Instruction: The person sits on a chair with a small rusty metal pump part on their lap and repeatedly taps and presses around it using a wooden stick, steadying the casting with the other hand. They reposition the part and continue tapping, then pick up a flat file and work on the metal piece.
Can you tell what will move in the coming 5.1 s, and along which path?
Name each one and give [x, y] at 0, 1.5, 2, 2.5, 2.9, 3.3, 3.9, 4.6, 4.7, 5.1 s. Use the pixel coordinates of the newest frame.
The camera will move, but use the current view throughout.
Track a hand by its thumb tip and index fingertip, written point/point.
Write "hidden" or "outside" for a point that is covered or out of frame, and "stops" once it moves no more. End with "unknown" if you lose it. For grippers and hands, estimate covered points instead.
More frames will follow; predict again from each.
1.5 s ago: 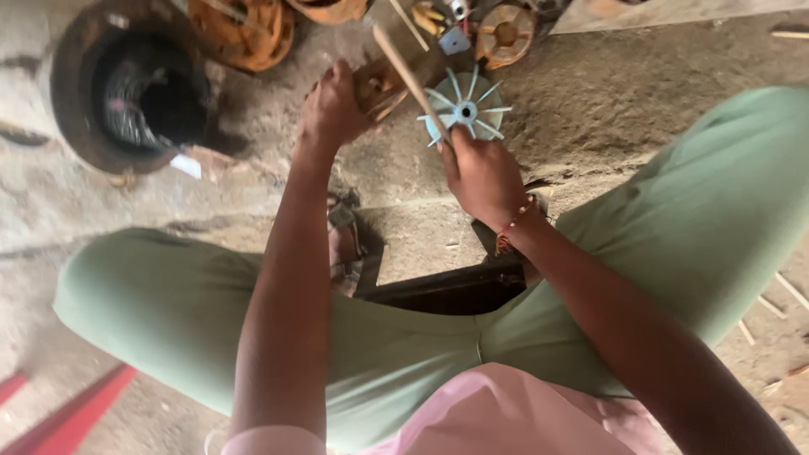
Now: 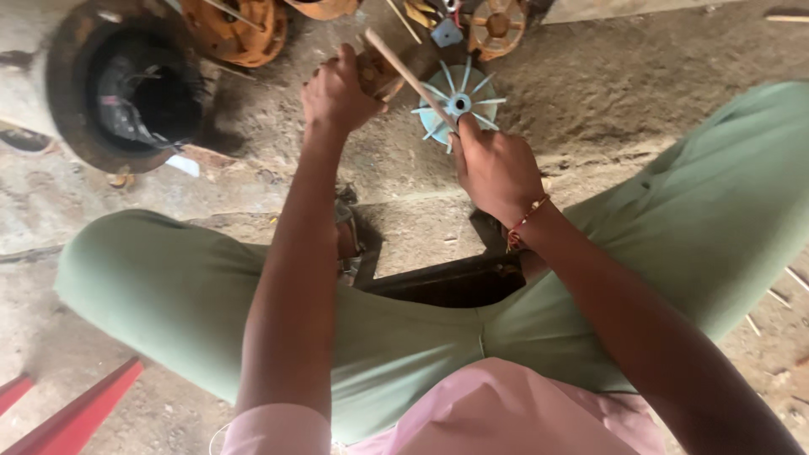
flat wooden stick: [418, 88] [403, 95] [431, 127] [402, 105] [398, 96] [400, 97] [421, 105] [426, 126] [412, 99] [407, 99]
small rusty metal pump casting: [373, 77] [369, 79] [351, 94] [351, 97] [357, 90] [356, 93] [351, 95] stops
left hand: [379, 108]/[349, 55] [381, 112]/[341, 53] [366, 120]/[318, 70] [363, 117]/[325, 84] [366, 113]/[331, 75] [368, 106]/[332, 74] [365, 120]/[327, 83] [361, 117]/[325, 83] [363, 120]/[323, 83] [360, 112]/[325, 85]
right hand: [458, 146]/[467, 141] [447, 149]/[455, 144] [439, 146]/[450, 149] [430, 156]/[440, 155] [437, 151]/[447, 149] [436, 148]/[447, 146] [445, 146]/[456, 150] [444, 160]/[452, 162] [442, 155]/[453, 156] [439, 158]/[451, 165]

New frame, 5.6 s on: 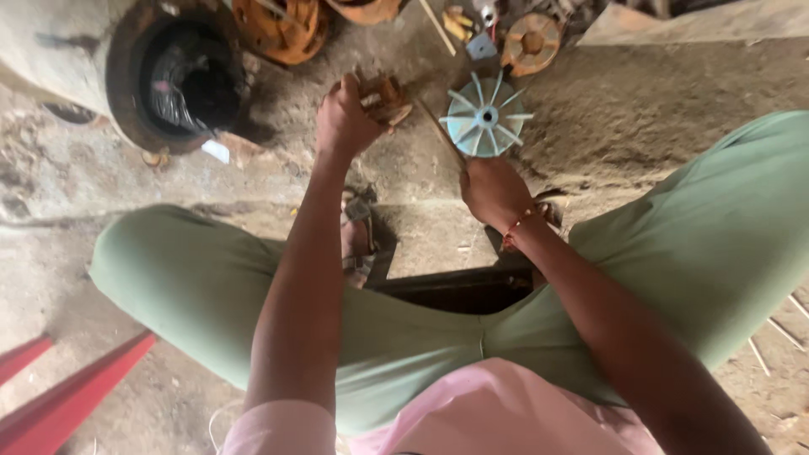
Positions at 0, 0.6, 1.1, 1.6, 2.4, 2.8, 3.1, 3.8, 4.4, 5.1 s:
flat wooden stick: [445, 135] [455, 97] [437, 137] [450, 107] [443, 103] [433, 132] [432, 119] [432, 132] [432, 102] [441, 115]
right hand: [459, 167]/[471, 177] [458, 155]/[466, 167] [449, 163]/[459, 181] [457, 151]/[462, 160] [456, 165]/[465, 171] [456, 172]/[467, 181] [459, 172]/[469, 178] [457, 170]/[468, 177] [448, 149]/[459, 152] [451, 152]/[462, 155]

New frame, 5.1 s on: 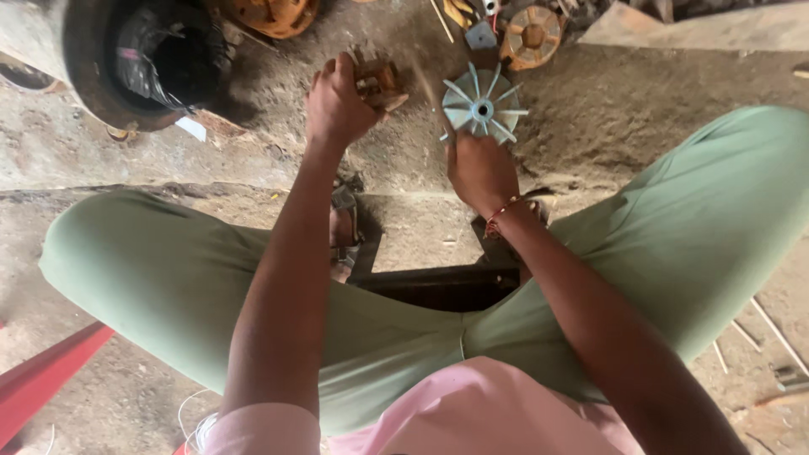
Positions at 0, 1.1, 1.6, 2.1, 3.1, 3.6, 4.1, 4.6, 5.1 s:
flat wooden stick: [436, 105] [438, 122] [428, 85] [424, 86] [418, 84] [418, 88] [444, 80] [439, 91] [447, 76]
left hand: [378, 101]/[351, 64] [380, 95]/[353, 66] [377, 98]/[349, 65] [375, 99]/[350, 68] [378, 104]/[348, 67] [364, 101]/[337, 53] [370, 102]/[362, 71] [384, 74]/[362, 57] [394, 86]/[368, 56]
right hand: [444, 144]/[454, 148] [438, 147]/[452, 159] [440, 142]/[449, 149] [437, 144]/[445, 152] [434, 139]/[442, 149] [437, 154]/[445, 161] [451, 137]/[457, 136] [455, 132]/[457, 82] [460, 117]/[465, 77]

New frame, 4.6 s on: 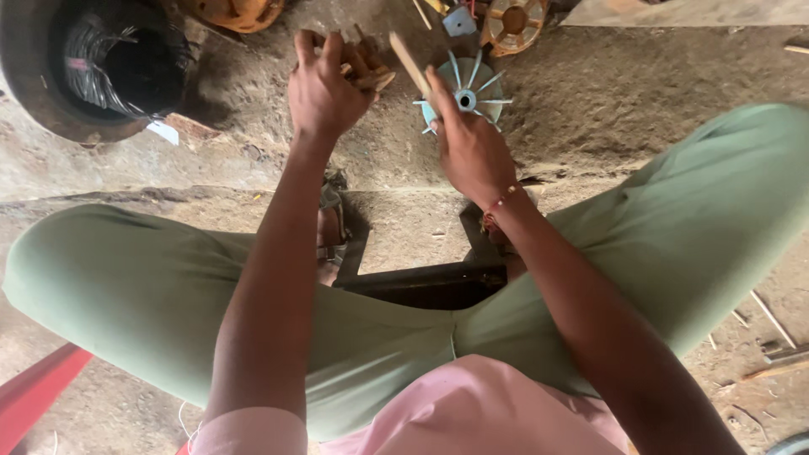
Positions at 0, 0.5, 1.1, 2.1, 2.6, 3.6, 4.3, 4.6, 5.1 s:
flat wooden stick: [420, 80] [426, 65] [424, 87] [397, 87] [409, 74] [400, 80] [418, 67] [441, 53] [400, 59]
small rusty metal pump casting: [358, 66] [361, 67] [363, 66] [358, 67] [365, 63] [361, 64] [362, 63] [394, 57] [378, 62]
left hand: [362, 62]/[338, 45] [374, 75]/[343, 44] [373, 71]/[344, 48] [367, 76]/[342, 46] [372, 77]/[344, 40] [372, 73]/[338, 39] [380, 58]/[357, 51] [387, 72]/[374, 37] [390, 92]/outside
right hand: [439, 121]/[438, 69] [443, 107]/[443, 67] [444, 130]/[436, 77] [440, 135]/[422, 78] [439, 122]/[419, 70] [434, 133]/[415, 83] [433, 115]/[432, 78] [445, 97]/[449, 69] [431, 115]/[420, 63]

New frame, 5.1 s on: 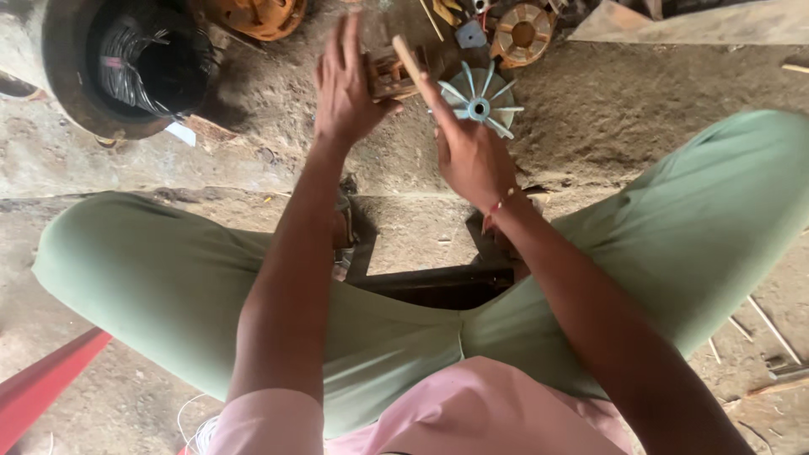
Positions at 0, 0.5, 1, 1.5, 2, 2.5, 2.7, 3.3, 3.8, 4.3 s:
flat wooden stick: [415, 72] [438, 78] [451, 91] [447, 97] [452, 79] [462, 49] [454, 75] [442, 49] [428, 55] [427, 66]
small rusty metal pump casting: [392, 75] [417, 73] [425, 70] [427, 65] [422, 68] [413, 69] [409, 71] [403, 70] [391, 74] [375, 76]
left hand: [402, 104]/[355, 7] [408, 84]/[402, 48] [417, 73]/[410, 36] [417, 70]/[410, 37] [407, 77]/[401, 39] [409, 79]/[389, 41] [407, 84]/[383, 45] [398, 90]/[376, 47] [392, 109]/[353, 25] [382, 95]/[354, 50]
right hand: [442, 126]/[434, 76] [469, 140]/[450, 94] [485, 157]/[463, 103] [483, 150]/[468, 98] [478, 147]/[467, 98] [467, 113]/[475, 68] [477, 129]/[467, 71] [459, 124]/[460, 75] [448, 127]/[450, 73] [442, 117]/[450, 73]

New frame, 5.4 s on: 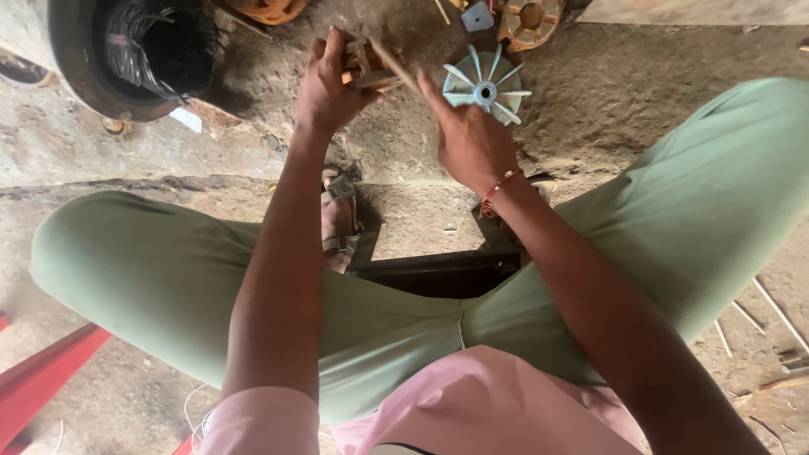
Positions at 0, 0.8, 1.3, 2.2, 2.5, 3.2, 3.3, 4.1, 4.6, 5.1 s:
flat wooden stick: [404, 76] [437, 73] [435, 36] [421, 62] [435, 44] [423, 63] [430, 49] [421, 61] [415, 96] [416, 76]
small rusty metal pump casting: [364, 66] [374, 39] [380, 52] [379, 57] [379, 58] [379, 59] [378, 58] [377, 63] stops
left hand: [380, 93]/[349, 42] [358, 48]/[358, 3] [369, 63]/[355, 10] [373, 68]/[355, 8] [370, 73]/[355, 15] [371, 71]/[351, 15] [369, 71]/[352, 15] [369, 81]/[351, 27] [369, 85]/[356, 36] [373, 85]/[367, 34]
right hand: [447, 126]/[427, 72] [465, 131]/[458, 67] [459, 106]/[447, 49] [463, 129]/[443, 76] [454, 112]/[452, 60] [460, 131]/[443, 77] [456, 118]/[446, 67] [446, 135]/[440, 87] [445, 140]/[430, 99] [449, 149]/[439, 99]

